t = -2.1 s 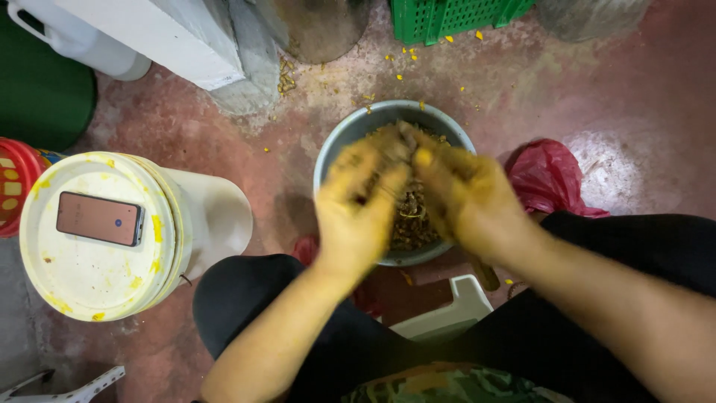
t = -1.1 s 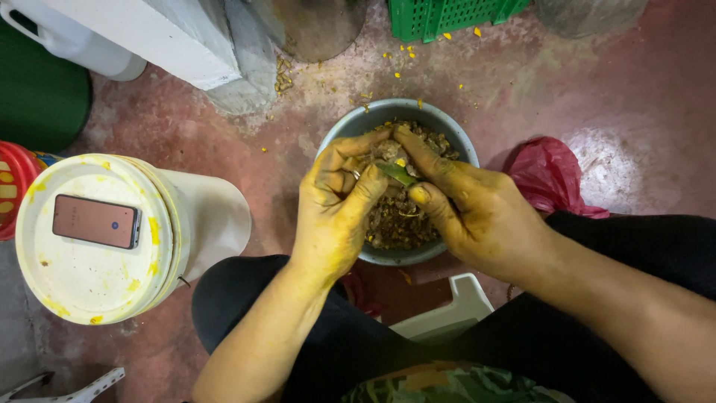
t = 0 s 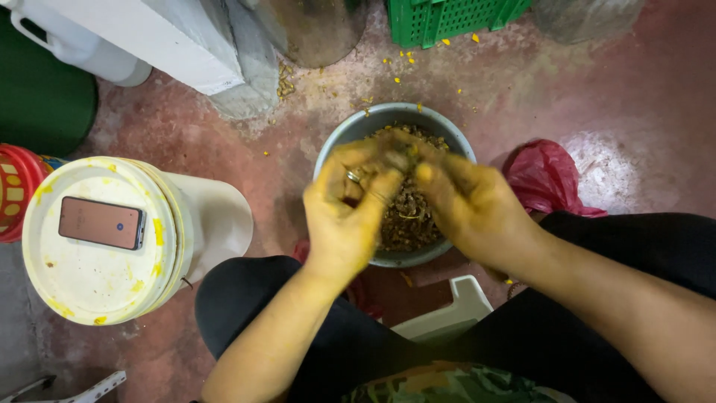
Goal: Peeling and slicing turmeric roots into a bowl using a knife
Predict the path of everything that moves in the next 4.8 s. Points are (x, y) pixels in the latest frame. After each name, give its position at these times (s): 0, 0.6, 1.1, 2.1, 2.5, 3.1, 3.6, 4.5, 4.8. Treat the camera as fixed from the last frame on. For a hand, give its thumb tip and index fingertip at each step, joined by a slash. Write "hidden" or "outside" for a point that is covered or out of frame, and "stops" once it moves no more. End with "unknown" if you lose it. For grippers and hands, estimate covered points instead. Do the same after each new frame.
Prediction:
small kitchen knife: (412, 168) (411, 162) (396, 189) (380, 181) (371, 171) (374, 152) (425, 204) (435, 225) (407, 220)
knobbly turmeric root: (396, 157) (394, 155) (392, 165) (385, 166) (379, 164) (380, 148) (402, 182) (387, 206) (403, 191)
left hand: (399, 176)/(390, 152) (369, 156)/(380, 138) (372, 161)/(378, 127) (366, 152)/(368, 140) (362, 154)/(358, 138) (374, 131)/(380, 132) (404, 168)/(399, 174) (378, 190)/(388, 192) (403, 170)/(412, 171)
right hand: (425, 170)/(406, 160) (426, 181)/(407, 133) (417, 203)/(400, 138) (396, 192)/(385, 126) (384, 186)/(375, 128) (379, 160)/(375, 140) (403, 166)/(415, 172) (411, 202)/(423, 202) (401, 234)/(408, 215)

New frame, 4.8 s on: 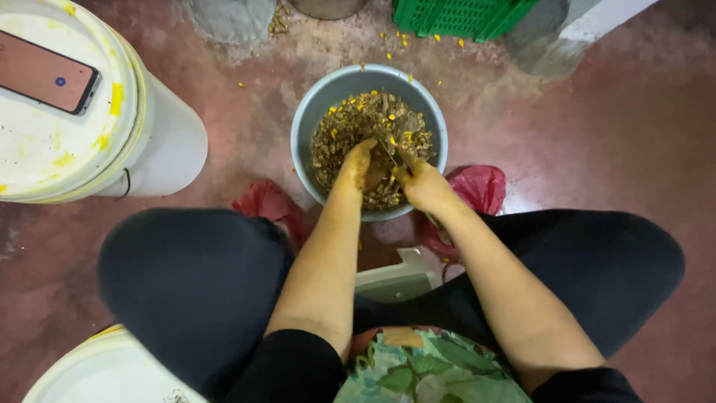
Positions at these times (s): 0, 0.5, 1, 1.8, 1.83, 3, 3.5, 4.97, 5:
small kitchen knife: (396, 161) (396, 162) (396, 162) (389, 166) (389, 167) (384, 162) (413, 190) (385, 136) (385, 136)
knobbly turmeric root: (378, 157) (382, 148) (383, 150) (379, 159) (379, 160) (374, 153) (372, 142) (376, 136) (377, 136)
left hand: (384, 135)/(390, 140) (379, 131)/(385, 142) (383, 118)/(377, 135) (376, 136)/(370, 149) (376, 134)/(371, 146) (374, 134)/(370, 146) (365, 124)/(368, 130) (380, 132)/(385, 145) (382, 132)/(385, 147)
right hand: (389, 171)/(395, 159) (395, 172)/(395, 155) (393, 167)/(393, 153) (393, 176)/(392, 161) (393, 176)/(392, 162) (385, 168)/(386, 167) (400, 162)/(404, 153) (389, 147)/(391, 138) (388, 147)/(391, 139)

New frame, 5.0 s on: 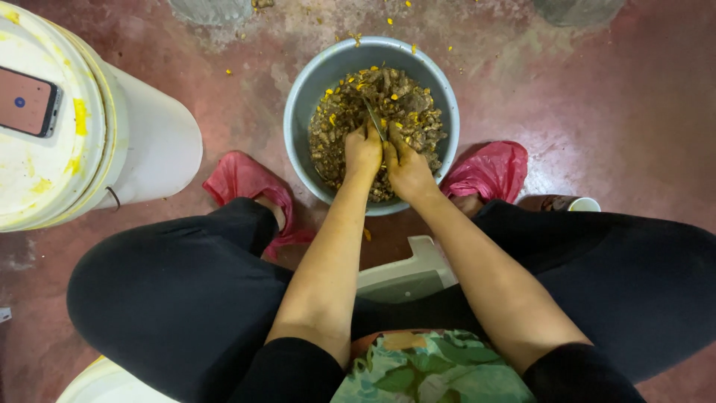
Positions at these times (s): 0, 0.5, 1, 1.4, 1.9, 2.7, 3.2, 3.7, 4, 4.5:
small kitchen knife: (379, 129) (405, 148) (375, 139) (372, 137) (371, 139) (372, 136) (375, 135) (384, 131) (367, 139) (374, 132)
knobbly turmeric root: (373, 125) (394, 137) (367, 129) (365, 128) (365, 133) (366, 128) (367, 134) (363, 128) stops
left hand: (378, 121)/(384, 136) (398, 130)/(398, 140) (359, 110)/(375, 121) (362, 111)/(369, 118) (368, 122)/(374, 131) (363, 119)/(376, 128) (369, 131)/(366, 134) (360, 112)/(367, 125) (361, 120)/(372, 125) (356, 118)/(367, 126)
right hand: (383, 142)/(387, 131) (400, 136)/(402, 143) (379, 142)/(387, 139) (380, 144)/(386, 135) (379, 149)/(383, 138) (379, 145)/(381, 128) (387, 159)/(386, 148) (381, 144)/(389, 138) (373, 144)/(380, 123) (379, 141)/(383, 137)

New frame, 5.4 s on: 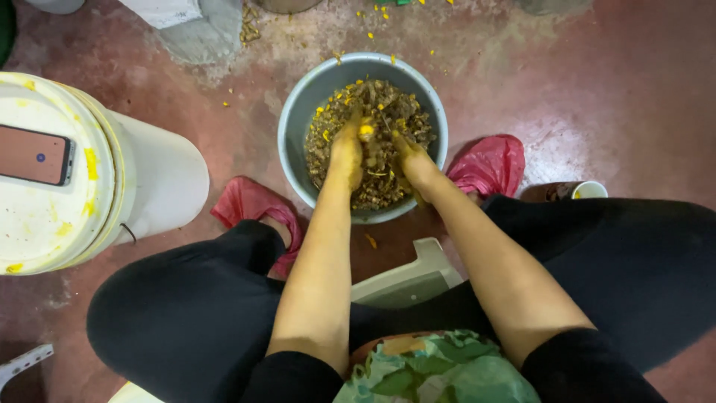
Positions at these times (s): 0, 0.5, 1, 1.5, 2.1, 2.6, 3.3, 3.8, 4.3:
small kitchen knife: (405, 170) (360, 143) (370, 149) (369, 141) (355, 145) (393, 161) (356, 145) (361, 157) (378, 147)
knobbly turmeric root: (367, 134) (354, 135) (363, 142) (354, 141) (351, 139) (342, 136) (351, 138) (354, 153) (319, 137)
left hand: (361, 120)/(375, 128) (351, 126)/(368, 137) (364, 142)/(374, 150) (351, 124)/(362, 135) (352, 125)/(360, 137) (328, 111)/(332, 131) (353, 122)/(361, 131) (348, 141)/(359, 148) (303, 117)/(313, 133)
right hand: (386, 158)/(393, 139) (363, 148)/(372, 161) (378, 154)/(387, 164) (375, 145)/(382, 155) (364, 155)/(375, 168) (386, 146)/(389, 158) (367, 153)/(376, 158) (369, 161)/(374, 171) (383, 159)/(387, 172)

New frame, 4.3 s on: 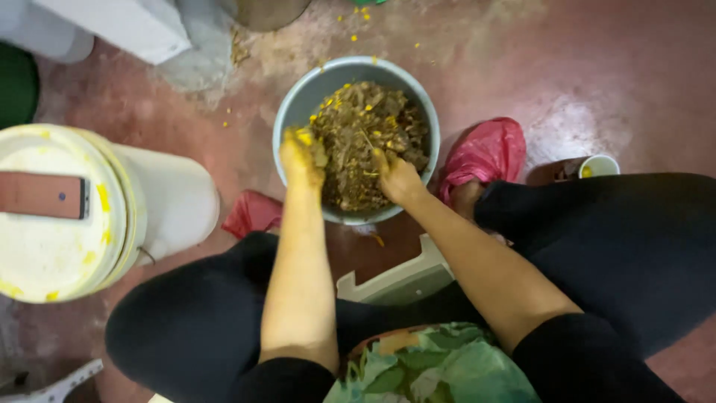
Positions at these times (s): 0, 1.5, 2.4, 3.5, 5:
small kitchen knife: (373, 149) (351, 160) (339, 148) (398, 170) (352, 136)
knobbly turmeric root: (312, 147) (339, 151) (335, 142) (341, 141) (348, 140)
left hand: (294, 129)/(305, 143) (325, 141)/(333, 151) (321, 128)/(337, 139) (326, 122)/(349, 136) (351, 125)/(357, 133)
right hand: (377, 160)/(385, 172) (358, 165)/(365, 170) (349, 150)/(356, 161) (374, 149)/(385, 159) (360, 146)/(357, 124)

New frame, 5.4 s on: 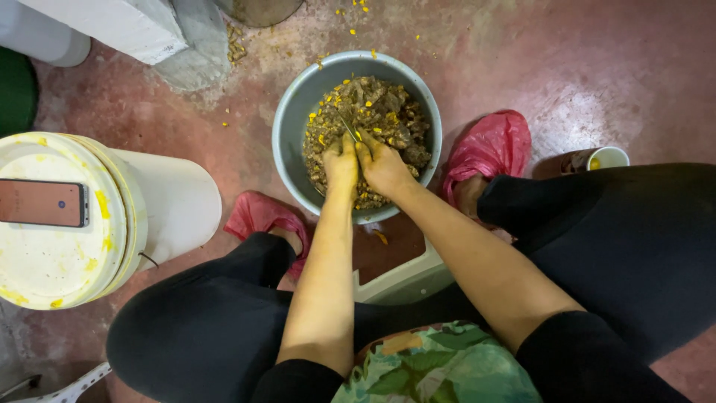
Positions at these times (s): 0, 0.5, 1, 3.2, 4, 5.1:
small kitchen knife: (354, 134) (342, 144) hidden (331, 15) (308, 42) (340, 29)
knobbly turmeric root: (348, 141) (342, 143) (383, 140) hidden (293, 59) (317, 60)
left hand: (356, 131)/(360, 141) (337, 137)/(349, 144) (381, 147)/(373, 145) outside (285, 68)/(295, 30) (294, 64)/(316, 39)
right hand: (356, 142)/(355, 133) (347, 153)/(346, 140) (389, 145)/(389, 132) outside (325, 68)/(297, 29) (325, 91)/(361, 45)

